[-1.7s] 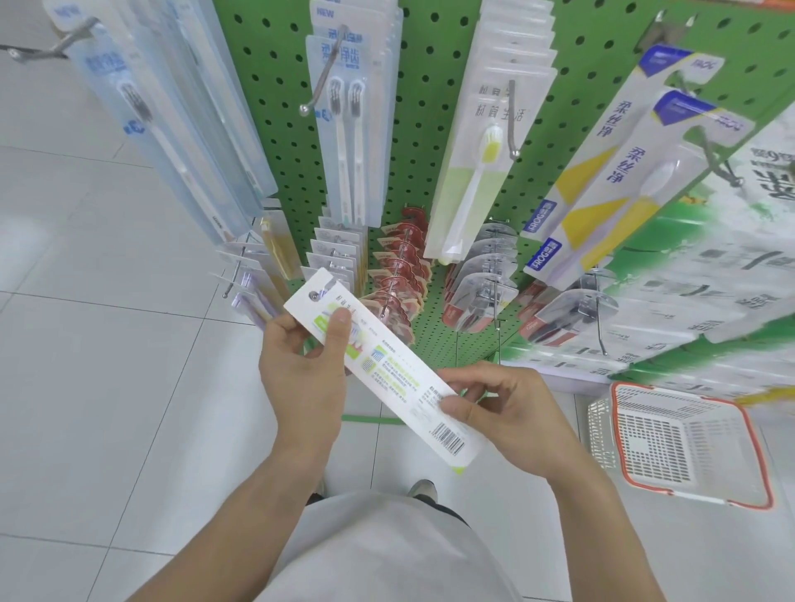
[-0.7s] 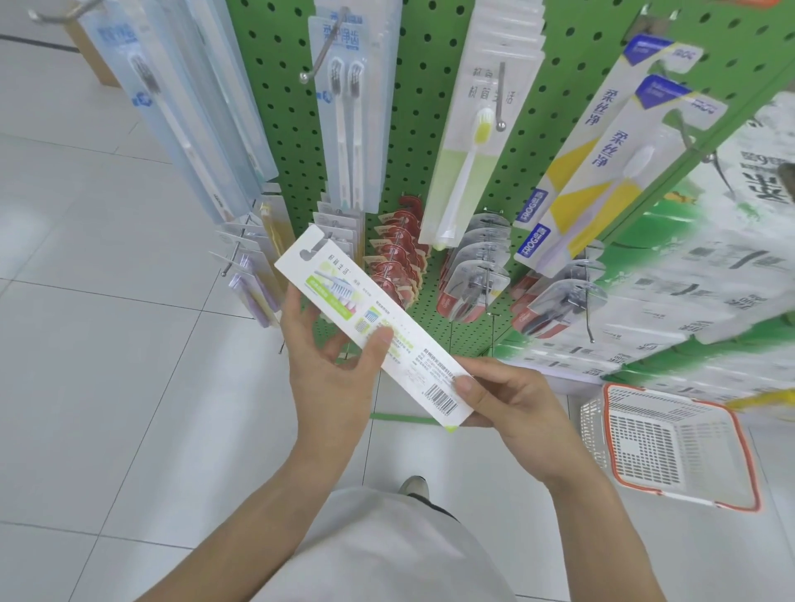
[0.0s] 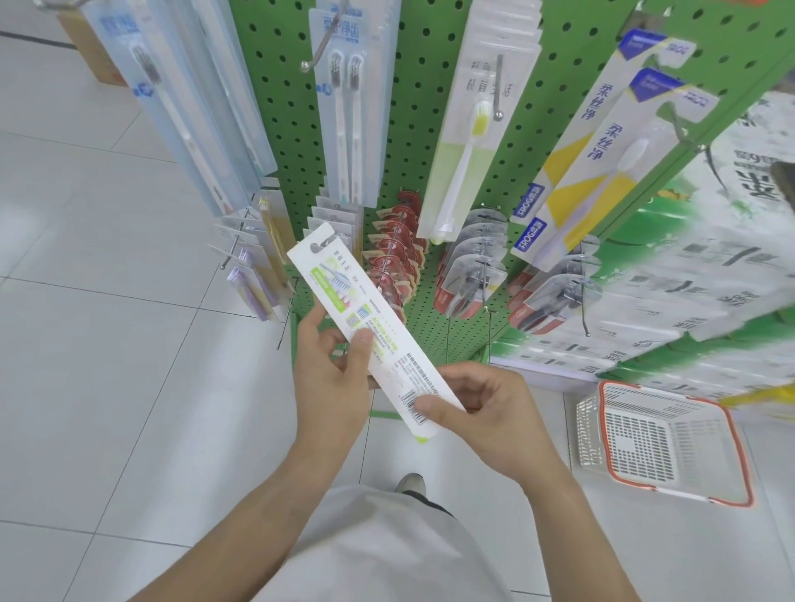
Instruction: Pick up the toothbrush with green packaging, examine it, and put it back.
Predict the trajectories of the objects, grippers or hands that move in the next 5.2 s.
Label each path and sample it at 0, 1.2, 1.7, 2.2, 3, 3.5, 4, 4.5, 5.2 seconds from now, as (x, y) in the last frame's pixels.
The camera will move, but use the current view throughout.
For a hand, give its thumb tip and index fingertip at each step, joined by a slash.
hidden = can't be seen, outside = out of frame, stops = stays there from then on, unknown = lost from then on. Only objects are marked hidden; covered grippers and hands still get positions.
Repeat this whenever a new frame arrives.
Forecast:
pink toothbrush in green-white pack: (375, 330) (433, 323) (467, 249) (465, 239) (460, 186) (466, 186) (462, 180) (469, 183) (465, 176)
yellow-green toothbrush in green-white pack: (472, 144) (472, 144) (472, 144) (472, 144) (472, 144) (483, 104) (514, 179) (542, 220) (418, 405)
left hand: (366, 332)/(335, 300) (423, 330)/(433, 318) (457, 207)/(460, 187) (450, 196)/(455, 179) (472, 86)/(483, 68) (472, 85)/(484, 67) (471, 84)/(480, 69) (464, 86)/(461, 57) (429, 322)/(441, 314)
right hand: (420, 401)/(421, 378) (448, 327)/(450, 312) (489, 242)/(488, 223) (493, 217)/(484, 205) (585, 59)/(561, 38) (523, 60)/(515, 47) (589, 47)/(567, 25) (668, 151)/(666, 137) (474, 293)/(482, 286)

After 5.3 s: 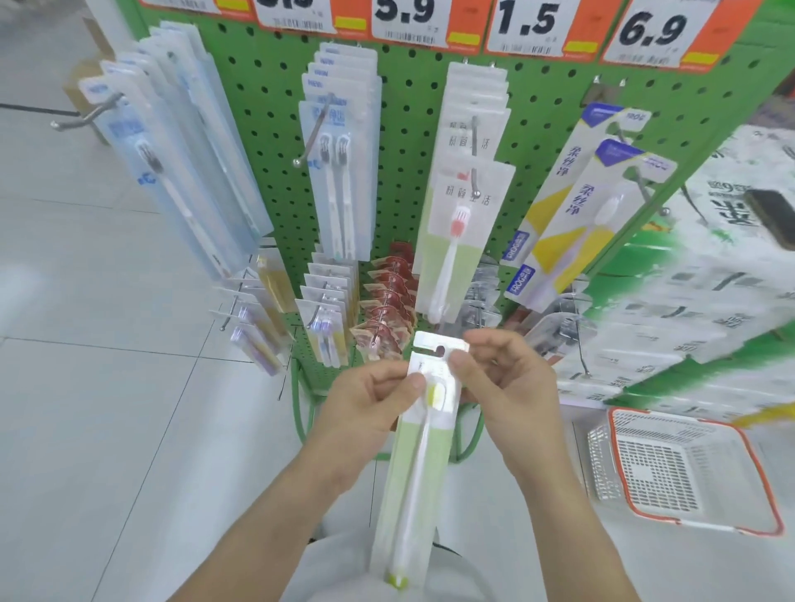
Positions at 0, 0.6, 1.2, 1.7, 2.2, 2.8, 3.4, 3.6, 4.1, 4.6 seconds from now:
yellow-green toothbrush in green-white pack: (419, 459) (405, 458) (433, 414) (429, 417) (433, 402) (421, 425) (419, 423) (417, 430) (396, 432) (383, 415)
left hand: (420, 379)/(430, 369) (392, 400)/(402, 401) (384, 448)/(388, 458) (371, 434)/(378, 443) (386, 441)/(385, 426) (347, 417)/(364, 432) (368, 447)/(373, 428) (389, 464)/(389, 448) (385, 407)/(369, 381) (330, 390)/(325, 384)
right hand: (454, 355)/(464, 340) (425, 397)/(418, 396) (474, 374)/(470, 372) (477, 374)/(471, 371) (481, 378)/(480, 361) (481, 393)/(484, 388) (476, 396)/(488, 373) (460, 410)/(468, 380) (411, 439)/(405, 404) (446, 432)/(449, 420)

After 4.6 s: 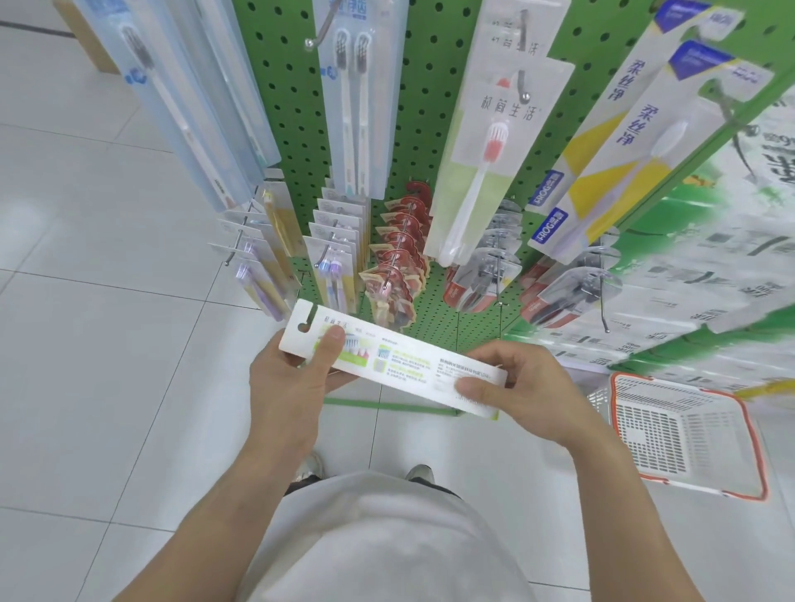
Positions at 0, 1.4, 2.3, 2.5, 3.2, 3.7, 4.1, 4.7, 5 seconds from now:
yellow-green toothbrush in green-white pack: (394, 359) (406, 363) (376, 360) (380, 348) (434, 274) (471, 236) (470, 217) (493, 170) (508, 167)
left hand: (338, 331)/(333, 325) (329, 341)/(321, 339) (381, 377)/(417, 353) (397, 352)/(409, 345) (464, 279)/(442, 251) (497, 245)/(487, 206) (491, 228)/(482, 186) (502, 139)/(483, 25) (504, 99)/(529, 27)
right hand: (457, 380)/(460, 368) (488, 356)/(488, 349) (460, 351)/(453, 345) (443, 380)/(439, 359) (453, 372)/(440, 370) (467, 337)/(462, 330) (479, 278)/(478, 267) (521, 160)/(526, 157) (643, 49)/(635, 0)

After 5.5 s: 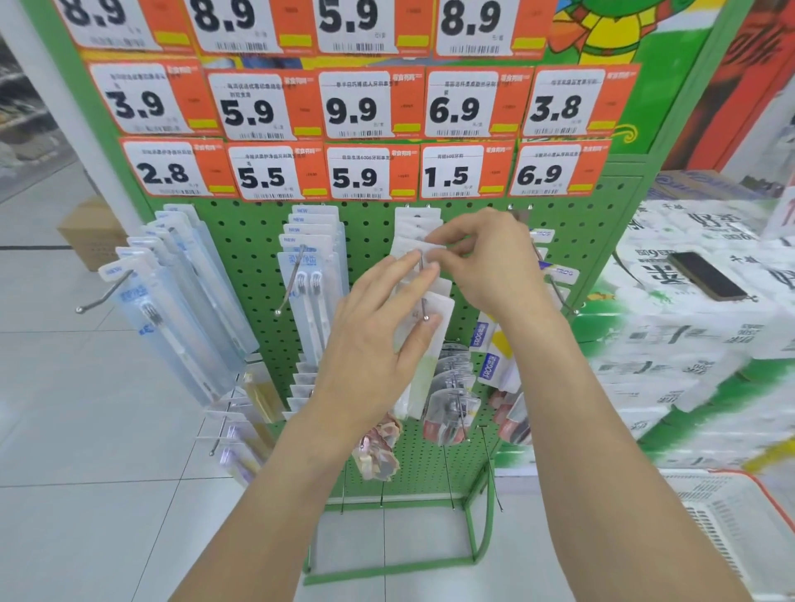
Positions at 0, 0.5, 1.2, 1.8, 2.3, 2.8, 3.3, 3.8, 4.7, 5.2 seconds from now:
pink toothbrush in green-white pack: (416, 252) (452, 316) (481, 353) (439, 488) (401, 542) (397, 545) (362, 501) (358, 502) (392, 535) (398, 537)
left hand: (433, 312)/(429, 264) (432, 307)/(429, 262) (428, 319)/(411, 256) (438, 472)/(440, 430) (392, 489)/(383, 459) (366, 499)/(365, 484) (314, 487)/(310, 467) (308, 494)/(298, 478) (355, 499)/(354, 478) (364, 488)/(360, 468)
right hand: (433, 249)/(430, 241) (463, 248)/(454, 241) (540, 319)/(537, 312) (486, 446)/(493, 432) (418, 507)/(423, 492) (400, 537)/(399, 525) (422, 531)/(420, 531) (441, 537)/(429, 509) (418, 568)/(422, 546) (418, 559)/(423, 559)

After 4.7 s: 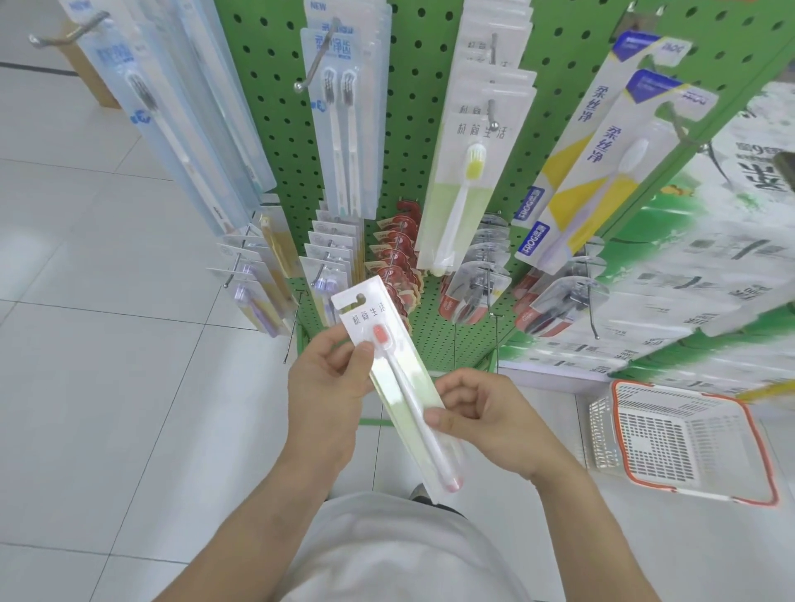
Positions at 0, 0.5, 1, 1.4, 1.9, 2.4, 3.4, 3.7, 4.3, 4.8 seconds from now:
pink toothbrush in green-white pack: (401, 385) (407, 387) (399, 368) (401, 354) (404, 356) (400, 362) (399, 344) (393, 343) (371, 342) (364, 378)
left hand: (369, 347)/(370, 327) (379, 337)/(378, 318) (369, 324)/(361, 319) (368, 329)/(368, 315) (361, 337)/(329, 309) (350, 340)/(324, 322) (347, 331)/(313, 318) (348, 330)/(307, 314) (330, 328)/(312, 322) (339, 327)/(346, 337)
right hand: (423, 415)/(429, 399) (424, 408)/(429, 409) (414, 404)/(421, 406) (407, 390)/(412, 342) (418, 397)/(425, 339) (445, 383)/(461, 372) (494, 343)/(502, 322) (492, 341)/(499, 324) (452, 375)/(471, 357) (404, 443)/(438, 434)

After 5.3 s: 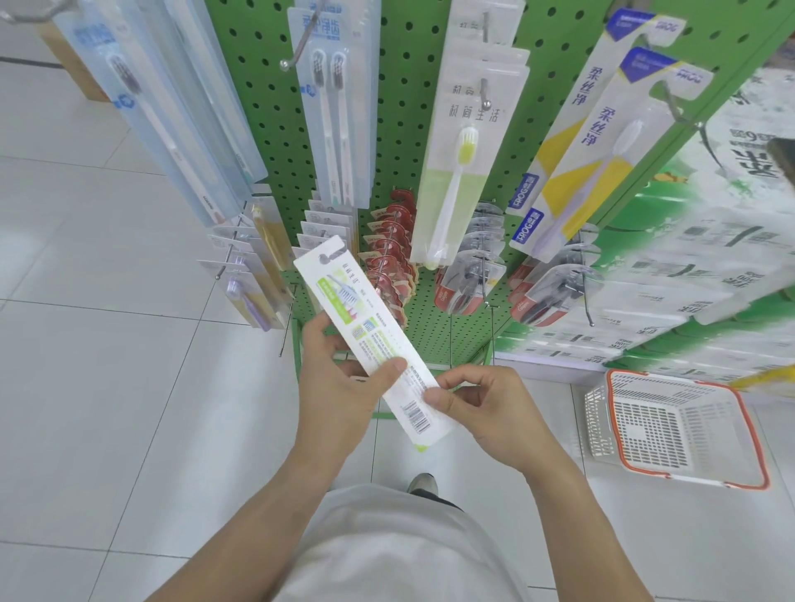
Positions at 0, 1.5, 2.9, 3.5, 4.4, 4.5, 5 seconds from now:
pink toothbrush in green-white pack: (375, 341) (447, 236) (461, 177) stops
blue toothbrush in green-white pack: (481, 31) (481, 31) (481, 31) (482, 27) (527, 106) (535, 98) (573, 96)
left hand: (398, 362)/(349, 313) (426, 255)/(444, 236) (467, 87)/(507, 53) (469, 76)/(506, 46) (465, 75)/(504, 49) (463, 73)/(503, 47) (464, 52)/outside
right hand: (423, 394)/(429, 396) (459, 297)/(476, 286) (514, 159)/(502, 160) (517, 4)/outside outside outside outside

